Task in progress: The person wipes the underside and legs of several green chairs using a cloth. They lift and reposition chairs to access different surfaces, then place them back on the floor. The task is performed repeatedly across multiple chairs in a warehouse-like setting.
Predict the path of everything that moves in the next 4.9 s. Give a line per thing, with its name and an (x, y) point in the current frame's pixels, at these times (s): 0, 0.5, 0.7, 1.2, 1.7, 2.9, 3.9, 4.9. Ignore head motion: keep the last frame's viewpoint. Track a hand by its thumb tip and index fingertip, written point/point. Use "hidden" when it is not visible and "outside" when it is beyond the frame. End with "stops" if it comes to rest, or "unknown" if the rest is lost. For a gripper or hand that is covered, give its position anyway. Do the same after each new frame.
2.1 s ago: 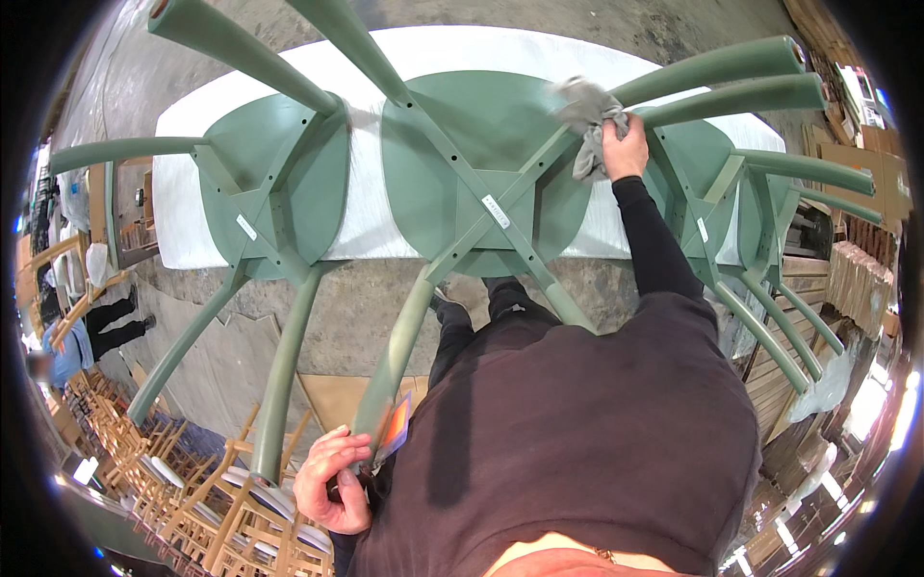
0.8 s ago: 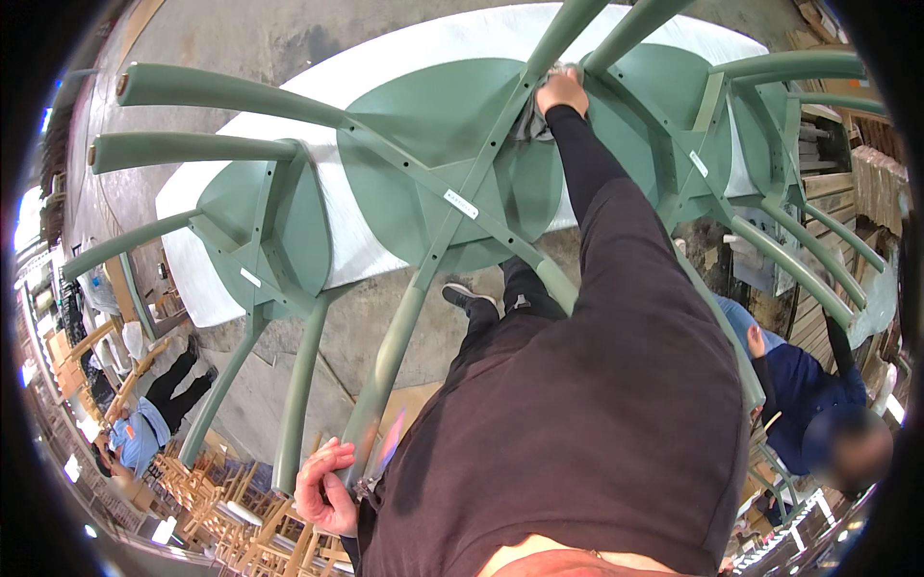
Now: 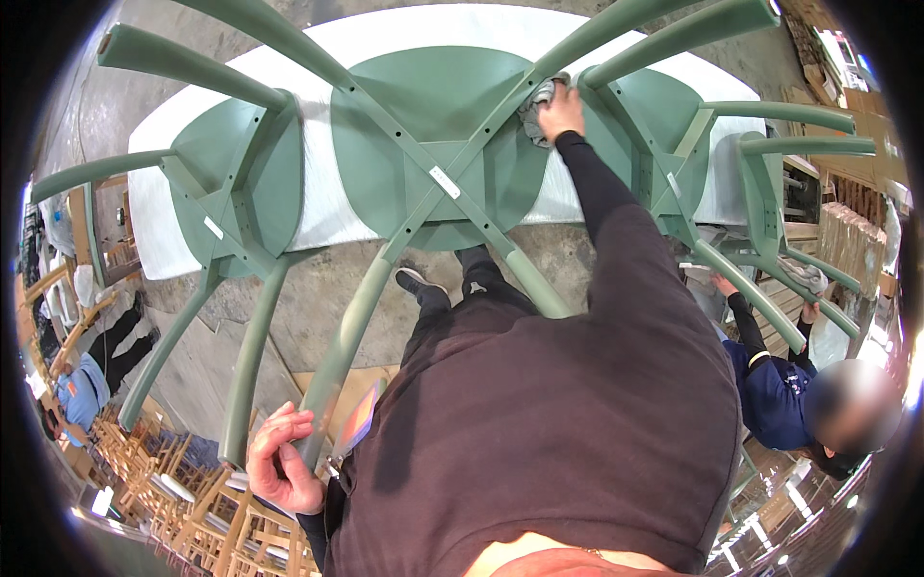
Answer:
grey cloth: (540, 110) (534, 113) (494, 149) (444, 118) (413, 247) (391, 270) (384, 184) (432, 162)
left hand: (281, 439)/(287, 426) (284, 443)/(290, 431) (290, 447)/(296, 435) (308, 433)/(315, 424) (307, 431)/(314, 418) (316, 437)/(337, 436) (328, 437)/(344, 436) (316, 445)/(326, 441)
right hand: (540, 101)/(554, 83) (536, 112)/(548, 97) (495, 175)/(500, 149) (426, 154)/(429, 131) (454, 281)/(440, 255) (393, 279)/(401, 262) (401, 197)/(414, 176) (451, 192)/(449, 172)

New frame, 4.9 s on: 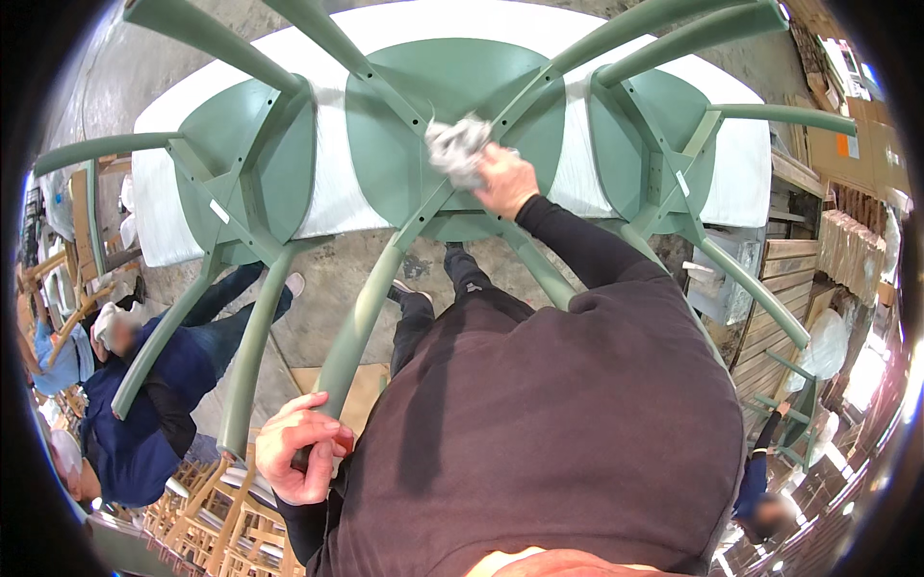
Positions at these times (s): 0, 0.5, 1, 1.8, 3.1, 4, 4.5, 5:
grey cloth: (458, 149) (451, 174) (499, 104) (410, 83) (386, 260) (705, 329) (724, 259) (724, 273)
green chair: (661, 159) (661, 159) (661, 159) (661, 159) (661, 159) (661, 159) (671, 162) (699, 179)
left hand: (320, 432)/(332, 429) (316, 434)/(325, 431) (315, 432)/(321, 417) (325, 443)/(323, 422) (282, 393)/(288, 377) (637, 284)/(656, 291) (645, 263)/(648, 272) (687, 299)/(678, 298)
right hand: (475, 180)/(474, 160) (489, 171)/(481, 159) (524, 98)/(522, 83) (418, 111)/(422, 101) (415, 270)/(410, 262) (728, 311)/(717, 319) (737, 240)/(719, 247) (733, 247)/(729, 250)

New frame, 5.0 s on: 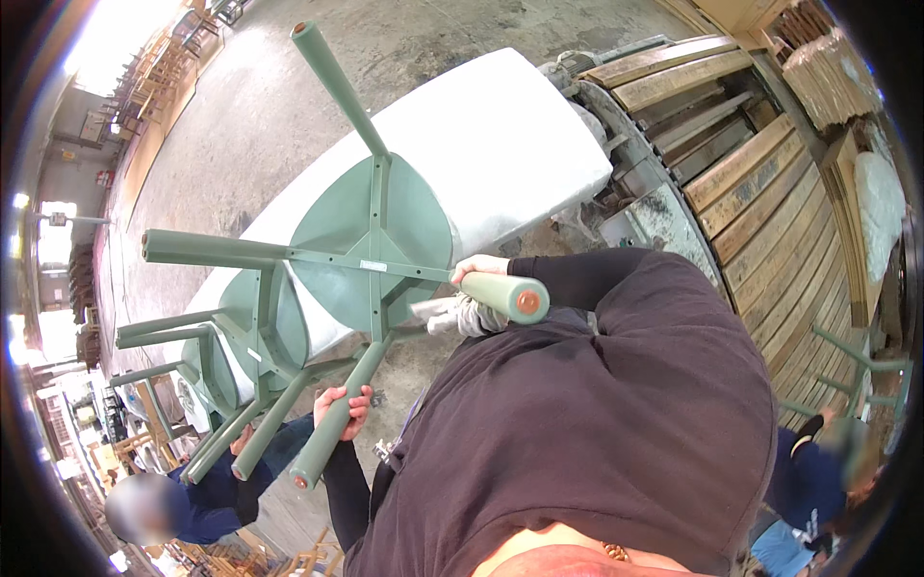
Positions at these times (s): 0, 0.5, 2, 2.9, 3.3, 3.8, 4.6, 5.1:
grey cloth: (465, 313) (610, 236) (476, 327) (312, 414) (333, 390) (435, 332) (458, 320) (454, 387)
green chair: (263, 335) (263, 335) (263, 335) (272, 334) (281, 329) (356, 263) (365, 255) (360, 255)
green chair: (374, 252) (493, 168) stops
left hand: (338, 388)/(362, 385) (470, 301)/(491, 307) (315, 451)/(325, 461) (249, 406)/(264, 414) (262, 421)/(278, 418) (321, 369)/(340, 366) (334, 360)/(354, 351) (336, 439)/(348, 452)
right hand: (451, 279)/(453, 284) (604, 197)/(597, 212) (445, 320)/(458, 319) (298, 391)/(305, 394) (325, 366)/(327, 372) (427, 292)/(414, 306) (452, 268)/(431, 292) (439, 356)/(437, 365)

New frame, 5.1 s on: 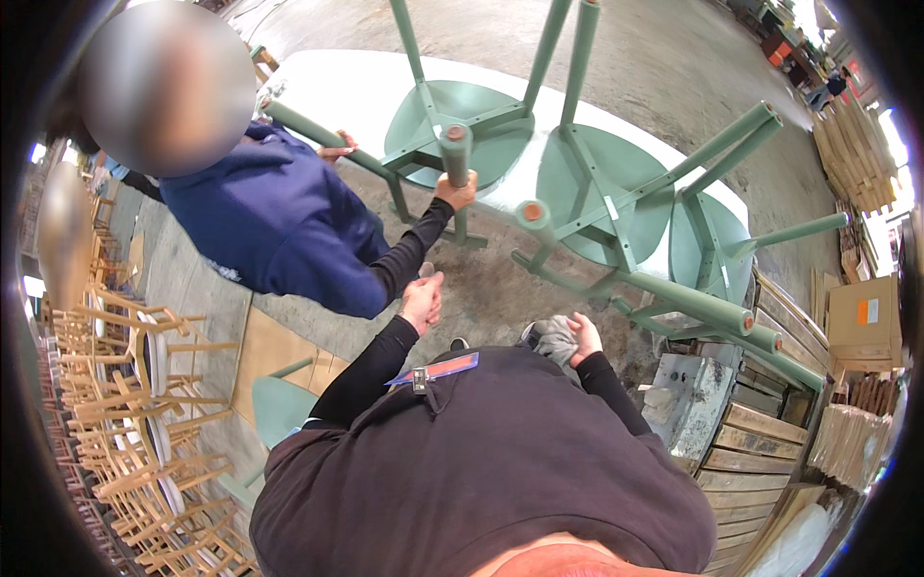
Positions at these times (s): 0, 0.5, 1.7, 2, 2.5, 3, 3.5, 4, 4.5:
grey cloth: (553, 340) (435, 104) (501, 212) (449, 159) (385, 179) (398, 182) (450, 218) (284, 138) (334, 161)
left hand: (441, 270)/(435, 291) (426, 238)/(415, 205) (403, 188)/(429, 132) (467, 215)/(493, 173) (475, 185)/(493, 163) (486, 192)/(502, 156) (417, 225)/(445, 167) (248, 156)/(256, 145) (271, 124)/(276, 90)
right hand: (575, 310)/(558, 314) (408, 193)/(415, 155) (417, 228)/(485, 194) (408, 199)/(445, 160) (422, 203)/(434, 181) (412, 199)/(422, 173) (437, 210)/(442, 202) (269, 162)/(286, 136) (304, 172)/(312, 164)

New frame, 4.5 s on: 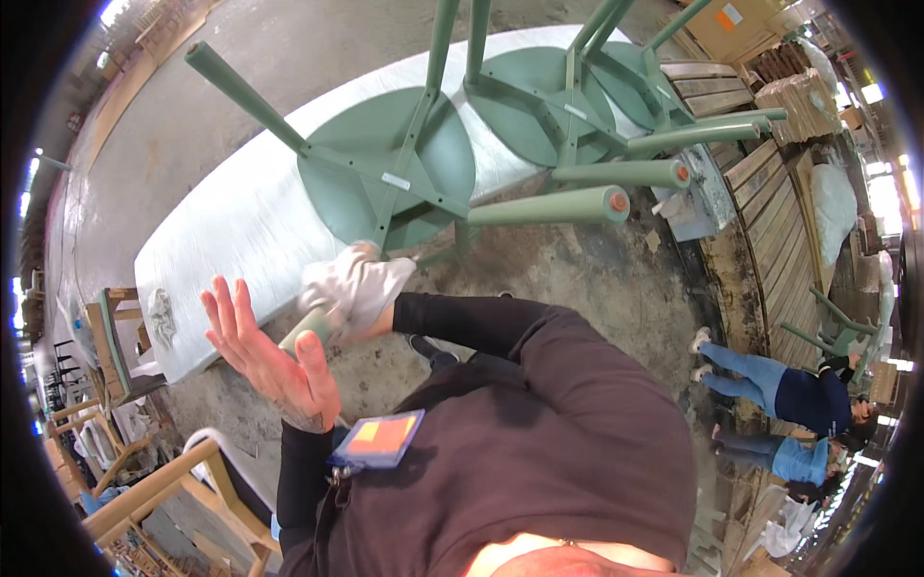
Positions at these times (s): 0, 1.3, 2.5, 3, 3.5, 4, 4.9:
grey cloth: (351, 288) (298, 231) (226, 60) (289, 110) (311, 141) (274, 111) outside
left hand: (306, 331)/(235, 281) (233, 240)/(235, 209) (326, 335)/(318, 305) (323, 346)/(322, 313) (326, 336)/(318, 304) (323, 350)/(318, 314) (298, 380)/(304, 347)
right hand: (334, 333)/(328, 316) (373, 213)/(375, 141) (217, 79)/(219, 32) (271, 130)/(273, 106) (302, 138)/(303, 118) (258, 118)/(267, 102) outside

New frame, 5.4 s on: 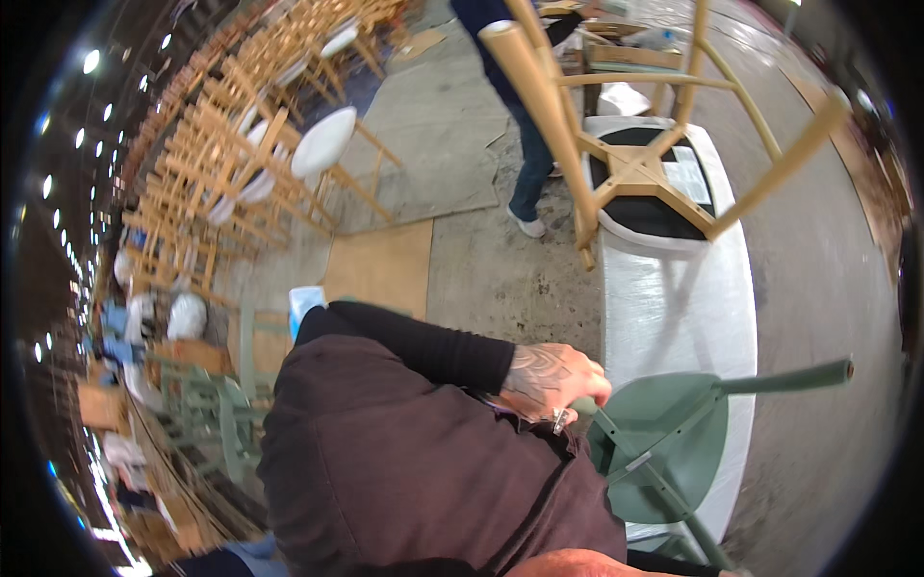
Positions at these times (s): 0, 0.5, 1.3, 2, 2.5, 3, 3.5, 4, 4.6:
grey cloth: outside outside (687, 531) (698, 526) (730, 524) (638, 439) (682, 412) (698, 392) (704, 419)
left hand: (573, 414)/(594, 404) (576, 420)/(603, 417) (578, 398)/(575, 407) (551, 405)/(567, 418) (551, 404)/(567, 419) (547, 407)/(563, 420) (547, 411)/(565, 422) stops
right hand: outside (792, 550)/(783, 575) (712, 515)/(702, 541) (711, 511)/(703, 533) (709, 511)/(741, 520) (602, 449)/(626, 423) (668, 412)/(686, 400) (688, 397)/(701, 387) (712, 433)/(728, 427)

